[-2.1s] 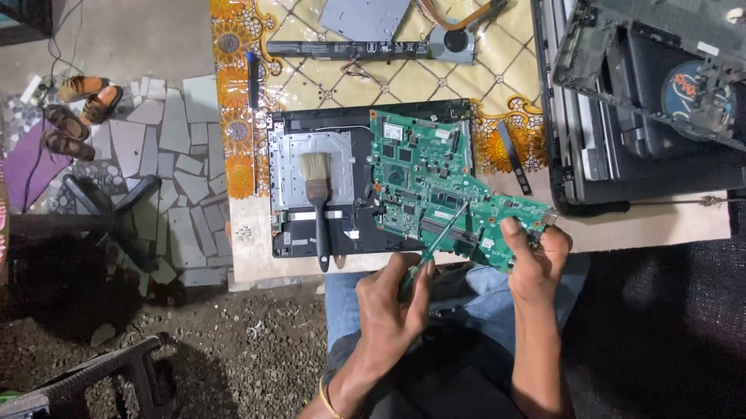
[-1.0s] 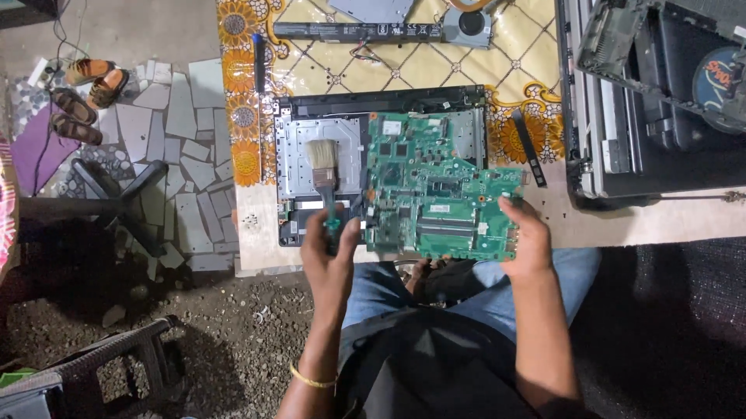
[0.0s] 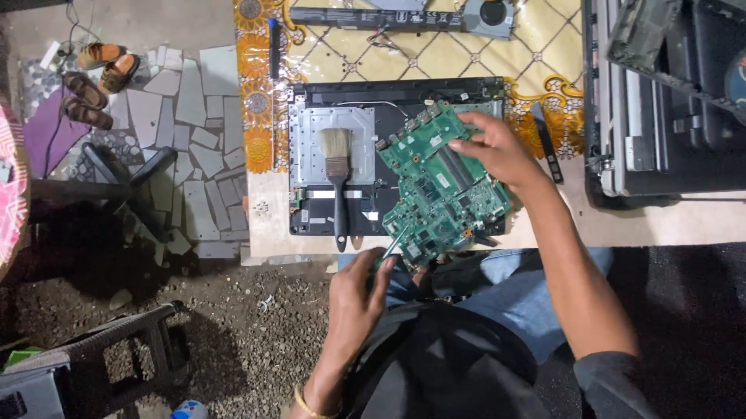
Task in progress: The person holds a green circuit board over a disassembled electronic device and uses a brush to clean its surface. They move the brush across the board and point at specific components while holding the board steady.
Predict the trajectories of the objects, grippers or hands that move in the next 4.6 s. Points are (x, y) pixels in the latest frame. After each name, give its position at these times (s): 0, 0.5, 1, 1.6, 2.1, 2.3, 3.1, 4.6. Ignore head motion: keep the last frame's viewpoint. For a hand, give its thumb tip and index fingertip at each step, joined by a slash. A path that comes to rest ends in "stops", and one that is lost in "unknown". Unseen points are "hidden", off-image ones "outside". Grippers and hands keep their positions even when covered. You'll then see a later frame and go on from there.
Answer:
green circuit board: (446, 186) (448, 186) (451, 189) (449, 189) (447, 189) (449, 189) (448, 186) (458, 203)
small green-handled screwdriver: (388, 250) hidden hidden hidden (424, 213) (417, 211) (415, 231) (364, 247)
left hand: (392, 263)/(392, 254) (411, 249)/(421, 217) (418, 248)/(423, 219) (420, 247)/(427, 217) (418, 249)/(427, 213) (408, 238)/(418, 200) (432, 229)/(435, 203) (392, 248)/(390, 247)
right hand: (452, 143)/(456, 112) (457, 161)/(483, 123) (440, 197)/(468, 153) (441, 199)/(472, 156) (434, 196)/(473, 156) (440, 199)/(473, 156) (442, 198)/(472, 157) (480, 196)/(521, 166)

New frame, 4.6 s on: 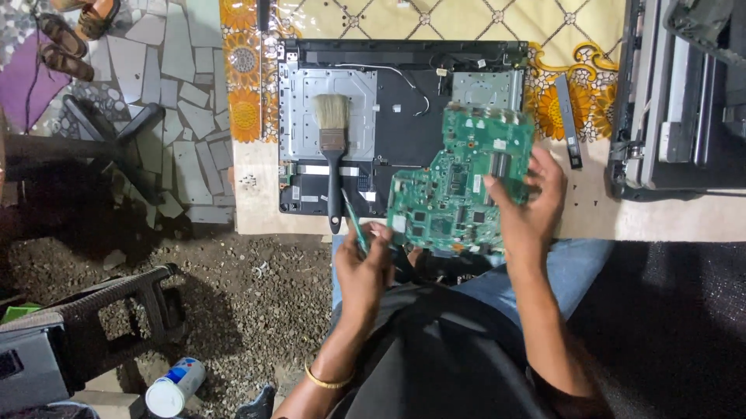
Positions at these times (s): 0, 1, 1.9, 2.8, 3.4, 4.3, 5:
green circuit board: (464, 186) (443, 175) stops
left hand: (389, 232)/(387, 231) (409, 222)/(418, 195) (410, 222)/(423, 191) (415, 225)/(425, 192) (408, 217)/(420, 192) (411, 215)/(424, 186) (407, 218)/(421, 192)
right hand: (488, 180)/(538, 149) (453, 157)/(499, 112) stops

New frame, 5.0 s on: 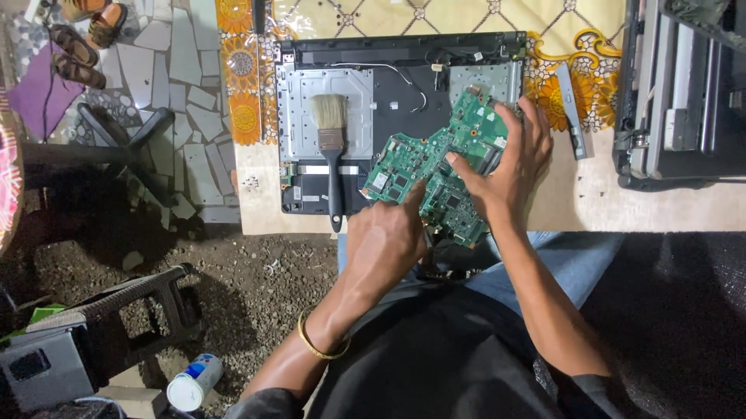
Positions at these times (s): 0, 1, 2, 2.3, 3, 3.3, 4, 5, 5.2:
left hand: (404, 216)/(418, 190) (404, 218)/(424, 188) (408, 215)/(423, 185) (406, 217)/(423, 186) (406, 213)/(422, 183) (408, 211)/(422, 183) (410, 210)/(423, 179) (405, 214)/(420, 185) (410, 205)/(424, 175)

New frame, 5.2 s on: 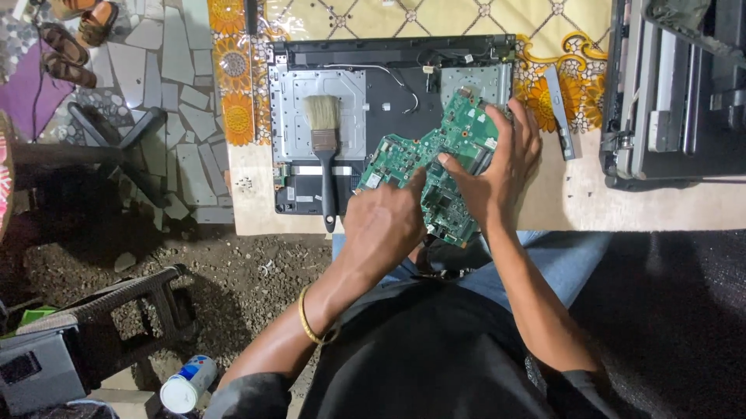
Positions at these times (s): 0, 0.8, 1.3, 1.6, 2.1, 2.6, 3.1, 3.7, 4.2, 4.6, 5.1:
left hand: (402, 205)/(416, 175) (401, 204)/(416, 178) (401, 205)/(416, 178) (404, 206)/(418, 178) (402, 207)/(418, 181) (407, 194)/(418, 173) (408, 189)/(418, 176) stops

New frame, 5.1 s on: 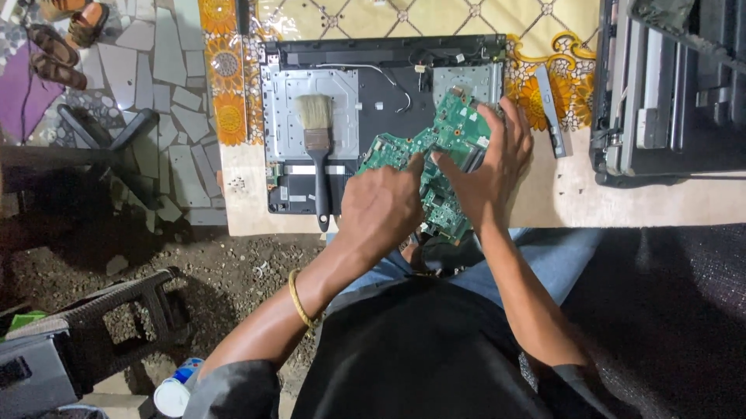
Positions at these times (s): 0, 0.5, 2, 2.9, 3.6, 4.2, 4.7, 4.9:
left hand: (396, 187)/(410, 167) (398, 203)/(413, 177) (395, 191)/(415, 171) (395, 193)/(413, 171) (396, 196)/(412, 175) (394, 206)/(409, 177) stops

